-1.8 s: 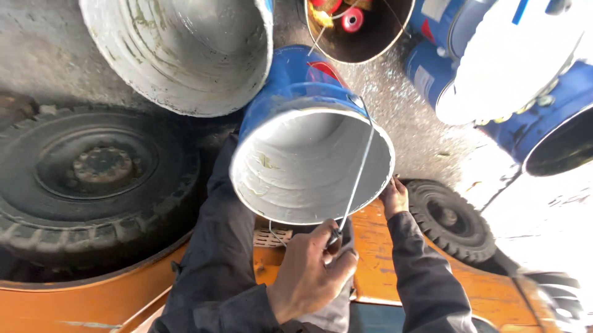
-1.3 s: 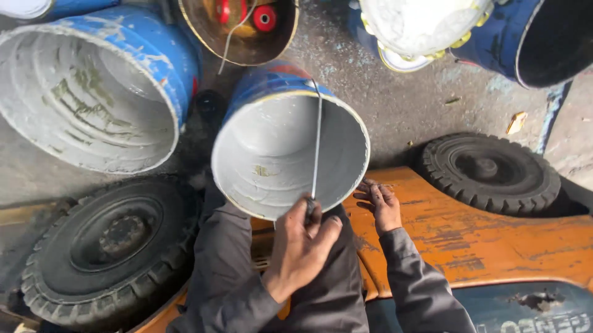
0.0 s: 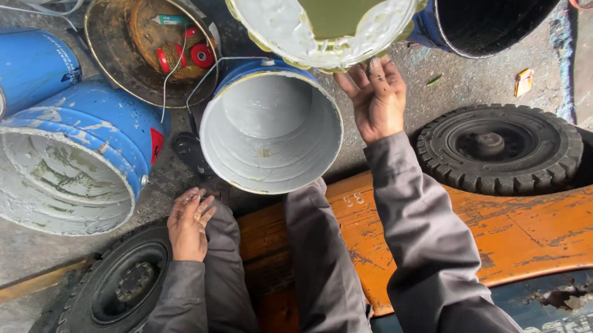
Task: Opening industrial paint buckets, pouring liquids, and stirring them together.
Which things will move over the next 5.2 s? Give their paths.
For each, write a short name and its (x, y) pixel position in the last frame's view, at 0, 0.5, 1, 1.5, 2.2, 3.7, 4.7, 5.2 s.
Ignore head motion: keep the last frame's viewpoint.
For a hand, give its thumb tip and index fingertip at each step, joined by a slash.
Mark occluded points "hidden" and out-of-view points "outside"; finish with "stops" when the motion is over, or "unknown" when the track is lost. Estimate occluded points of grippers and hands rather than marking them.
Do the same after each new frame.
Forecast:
large blue bucket lid with tabbed rim: (324, 20) (295, 153) (251, 142) (250, 132) (264, 127) (261, 122) (246, 150) (246, 150)
left hand: (194, 200)/(193, 192) (135, 241)/(143, 228) (114, 251)/(120, 235) (254, 162)/(253, 135) (267, 149)/(263, 113) (251, 140)/(255, 114) outside outside
right hand: (377, 64)/(372, 51) (344, 253)/(352, 240) (229, 212)/(228, 205) (268, 172)/(274, 151) (279, 120)/(290, 81) (300, 127)/(324, 101) (46, 38)/(37, 22) unknown

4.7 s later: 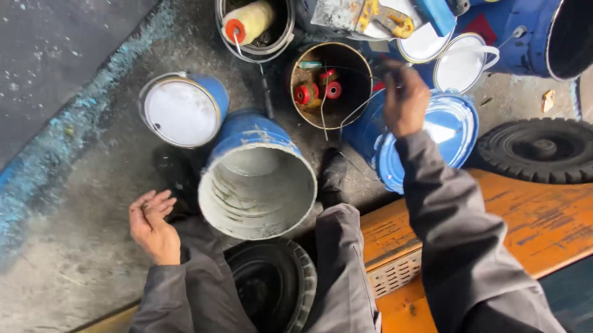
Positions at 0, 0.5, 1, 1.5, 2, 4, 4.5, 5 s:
small round can lid, white top and gold underside: (181, 113) (181, 113) (181, 113) (181, 113) (181, 113) (195, 125) (193, 122) (179, 135)
left hand: (146, 203)/(151, 196) (140, 155)/(123, 138) (135, 112)/(132, 104) (147, 90)/(151, 95) (151, 93)/(155, 95) (192, 94)/(191, 98) (180, 94)/(188, 89) (147, 109)/(152, 114)

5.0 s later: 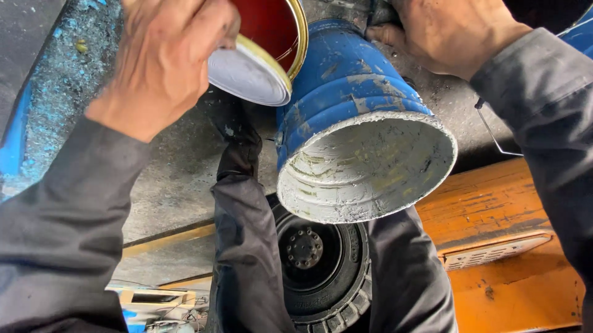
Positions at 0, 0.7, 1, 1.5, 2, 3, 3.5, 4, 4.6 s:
small blue can with gold rim and white handle: (264, 28) (264, 28) (264, 28) (264, 28) (264, 28) outside (443, 304) (440, 284) (413, 271)
small round can lid, white top and gold underside: (246, 72) (160, 110) (162, 116) (169, 102) stops
black-handled screwdriver: hidden hidden hidden (474, 191) (461, 160) (439, 110) stops
left hand: (201, 32)/(211, 44) (142, 149)/(141, 153) (167, 144)/(164, 145) (177, 80)/(179, 69) (149, 5)/(151, 10) outside outside outside outside

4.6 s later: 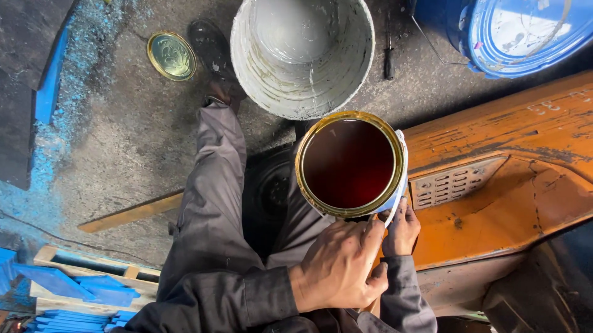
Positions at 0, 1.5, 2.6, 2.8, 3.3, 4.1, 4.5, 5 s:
small blue can with gold rim and white handle: (351, 166) (346, 161) (343, 159) (344, 161) (344, 159) (341, 157) (346, 174) (253, 86)
left hand: (382, 271)/(379, 228) (359, 259)/(357, 211) (360, 249)/(354, 211) (361, 250)/(354, 218) (364, 245)/(358, 214) (364, 240)/(355, 208) (374, 281)/(365, 248) (263, 221)/(250, 203)
right hand: (406, 203)/(394, 205) (396, 209)/(385, 214) (396, 207)/(387, 212) (394, 205)/(390, 204) (395, 199)/(390, 199) (395, 199)/(384, 202) (387, 180)/(379, 179) (358, 146)/(352, 138)

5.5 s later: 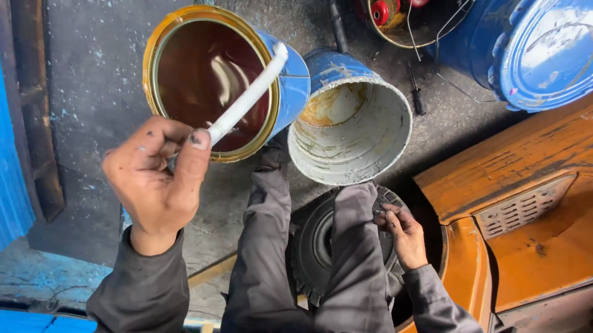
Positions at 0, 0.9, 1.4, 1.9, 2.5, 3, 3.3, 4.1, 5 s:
small blue can with gold rim and white handle: (222, 85) (261, 73) outside outside hidden hidden hidden hidden outside
small round can lid, white top and gold underside: (226, 140) (226, 140) (226, 140) (226, 140) (226, 140) (226, 140) (225, 144) (201, 151) outside
left hand: (194, 132)/(193, 140) (284, 127)/(267, 122) outside outside (314, 160)/(312, 153) (207, 155)/(204, 151) (206, 142)/(207, 141) (197, 162)/(195, 162) outside
right hand: (391, 212)/(385, 205) (402, 225)/(395, 218) (484, 203)/(477, 192) (533, 188)/(527, 180) (457, 179)/(450, 173) (302, 203)/(300, 200) (297, 203)/(297, 200) (288, 201)/(289, 196) (430, 227)/(425, 215)

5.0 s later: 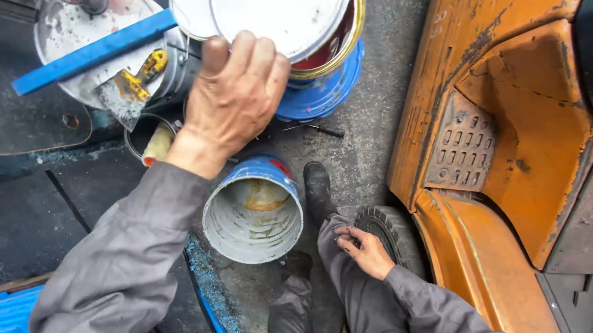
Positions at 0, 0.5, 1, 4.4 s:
small round can lid, white top and gold underside: (278, 19) outside (322, 6) hidden
left hand: (265, 76)/(260, 69) (303, 74)/(307, 62) outside outside
right hand: (339, 243)/(336, 233) (355, 224)/(351, 216) (362, 215)/(356, 210) unknown

